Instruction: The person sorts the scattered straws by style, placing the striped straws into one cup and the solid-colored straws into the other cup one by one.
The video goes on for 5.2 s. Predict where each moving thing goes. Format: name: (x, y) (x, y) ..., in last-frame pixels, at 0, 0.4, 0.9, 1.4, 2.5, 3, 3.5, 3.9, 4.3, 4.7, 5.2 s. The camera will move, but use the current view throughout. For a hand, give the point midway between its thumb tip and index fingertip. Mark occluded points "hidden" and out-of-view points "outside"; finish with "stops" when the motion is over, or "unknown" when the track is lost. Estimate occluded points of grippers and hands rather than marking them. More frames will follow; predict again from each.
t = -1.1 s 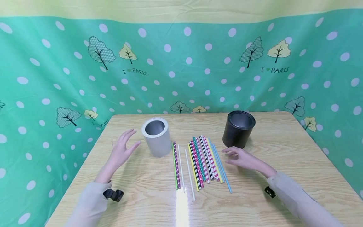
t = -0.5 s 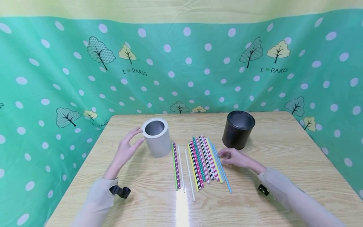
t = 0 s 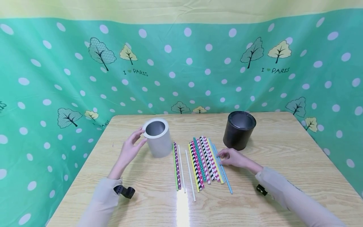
solid blue straw: (223, 168) (223, 168) (226, 167) (225, 167) (208, 144) (197, 129) (187, 119) (178, 113) (168, 124) (165, 129) (165, 129)
right hand: (217, 161) (217, 161) (218, 161) (219, 158) (207, 135) (197, 125) (187, 115) (178, 111) (170, 112) (175, 118) (183, 128)

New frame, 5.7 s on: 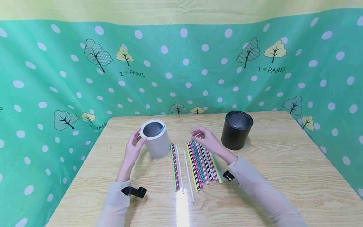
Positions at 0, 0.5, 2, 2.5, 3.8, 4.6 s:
right hand: (190, 135) (200, 142) (211, 153) (210, 154) (211, 155) (212, 149)

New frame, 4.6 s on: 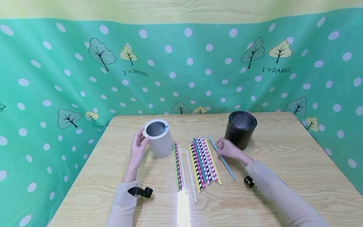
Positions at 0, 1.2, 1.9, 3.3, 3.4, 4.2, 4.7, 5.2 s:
solid blue straw: (222, 159) (211, 140) (199, 128) (171, 117) (170, 118) (165, 129) stops
right hand: (215, 150) (209, 131) (198, 121) (170, 114) (168, 115) (178, 126) (181, 134) (182, 143)

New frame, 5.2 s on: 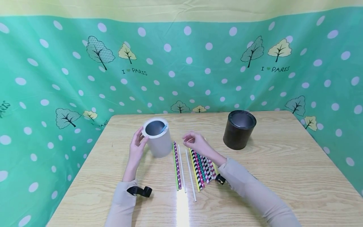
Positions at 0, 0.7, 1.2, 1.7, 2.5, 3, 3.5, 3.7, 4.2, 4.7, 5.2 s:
solid white straw: (191, 175) (191, 175) (191, 175) (191, 175) (190, 175) (192, 175) (192, 175) (192, 175) (193, 175) (194, 173) (191, 163)
right hand: (181, 142) (183, 151) (184, 155) (184, 158) (183, 161) (182, 161) (183, 162) (183, 162) (183, 161) (182, 159) (184, 148)

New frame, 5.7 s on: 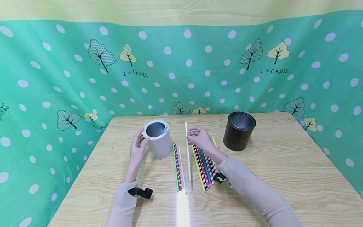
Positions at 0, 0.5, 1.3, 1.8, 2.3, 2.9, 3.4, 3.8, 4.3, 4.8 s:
solid white straw: (188, 152) (185, 143) (179, 120) (171, 123) (164, 130) stops
right hand: (185, 135) (185, 127) (183, 112) (174, 116) (178, 124) (184, 141) (187, 151) (189, 155) (190, 158) (191, 160)

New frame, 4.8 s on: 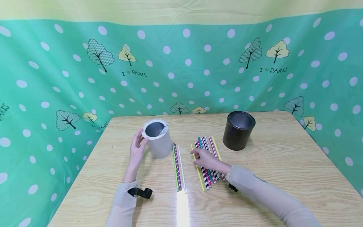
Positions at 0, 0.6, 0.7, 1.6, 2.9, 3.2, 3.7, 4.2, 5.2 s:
solid yellow straw: (197, 168) (197, 168) (197, 168) (195, 168) (192, 158) (192, 154) (192, 146) (189, 136) (180, 120)
right hand: (190, 160) (190, 161) (189, 162) (188, 163) (188, 151) (188, 146) (190, 139) (187, 132) (177, 118)

